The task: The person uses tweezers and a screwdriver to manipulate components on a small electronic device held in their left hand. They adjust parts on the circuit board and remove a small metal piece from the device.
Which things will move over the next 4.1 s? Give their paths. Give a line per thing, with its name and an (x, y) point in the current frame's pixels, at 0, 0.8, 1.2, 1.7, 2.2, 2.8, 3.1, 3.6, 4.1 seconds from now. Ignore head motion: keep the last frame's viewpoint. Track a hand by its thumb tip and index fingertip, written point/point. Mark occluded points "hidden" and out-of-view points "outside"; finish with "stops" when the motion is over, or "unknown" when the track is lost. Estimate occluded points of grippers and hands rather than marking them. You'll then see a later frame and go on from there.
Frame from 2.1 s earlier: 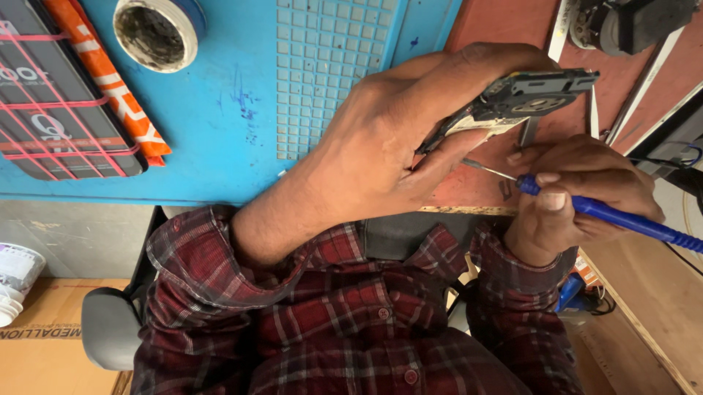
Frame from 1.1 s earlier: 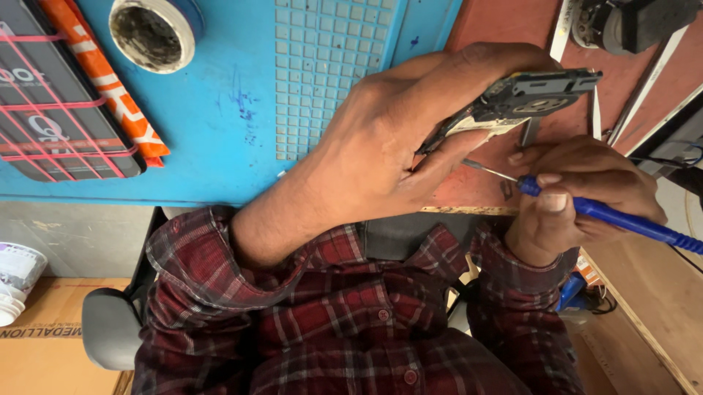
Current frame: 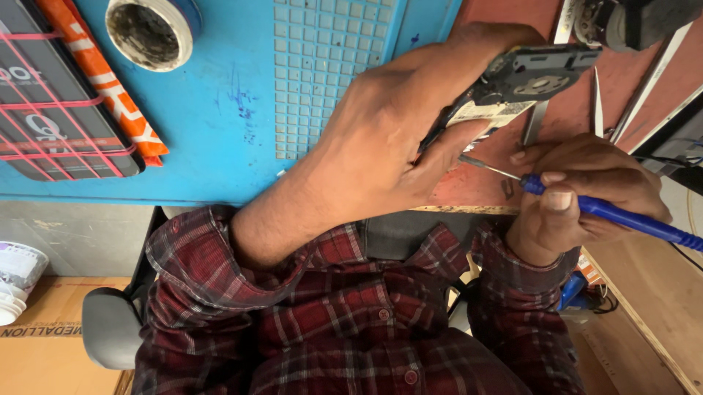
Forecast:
phone circuit board: (502, 95) (501, 92) (506, 98) (504, 97) (501, 97) (500, 100) (503, 107) (515, 129) (420, 140)
blue-handled soldering iron: (583, 203) (585, 203) (586, 203) (585, 203) (581, 203) (596, 201) (598, 203) (599, 205) (636, 237)
left hand: (470, 129)/(490, 59) (470, 129)/(487, 55) (473, 134)/(496, 63) (475, 133)/(499, 62) (475, 134)/(498, 62) (470, 136)/(496, 63) (476, 143)/(504, 78) (487, 155)/(517, 112) (417, 152)/(426, 96)
right hand: (558, 186)/(564, 178) (556, 184)/(565, 176) (554, 181)/(562, 175) (554, 186)/(562, 177) (550, 181)/(559, 175) (579, 182)/(579, 175) (578, 184)/(577, 177) (584, 194)/(574, 187) (628, 219)/(639, 203)

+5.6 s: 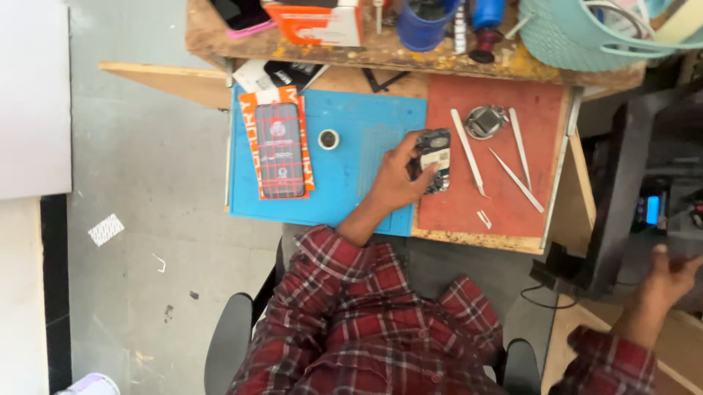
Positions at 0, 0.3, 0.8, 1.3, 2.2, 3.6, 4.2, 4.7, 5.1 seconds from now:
phone circuit board: (434, 160) (442, 162) (439, 165) (428, 145) (461, 250) (479, 316) stops
curved-tip metal tweezers: (468, 153) (468, 153) (468, 153) (468, 153) (659, 245) (612, 337) stops
left hand: (435, 164)/(431, 131) (444, 167)/(441, 136) (442, 174)/(442, 136) (430, 161)/(437, 141) (505, 264)/(431, 247) (532, 320)/(469, 325) stops
right hand: (663, 235)/outside (633, 239)/(680, 230) (455, 189)/(453, 179) (475, 181)/(487, 169) (597, 235)/(656, 227) (581, 324)/(590, 312) (576, 322)/(586, 311) stops

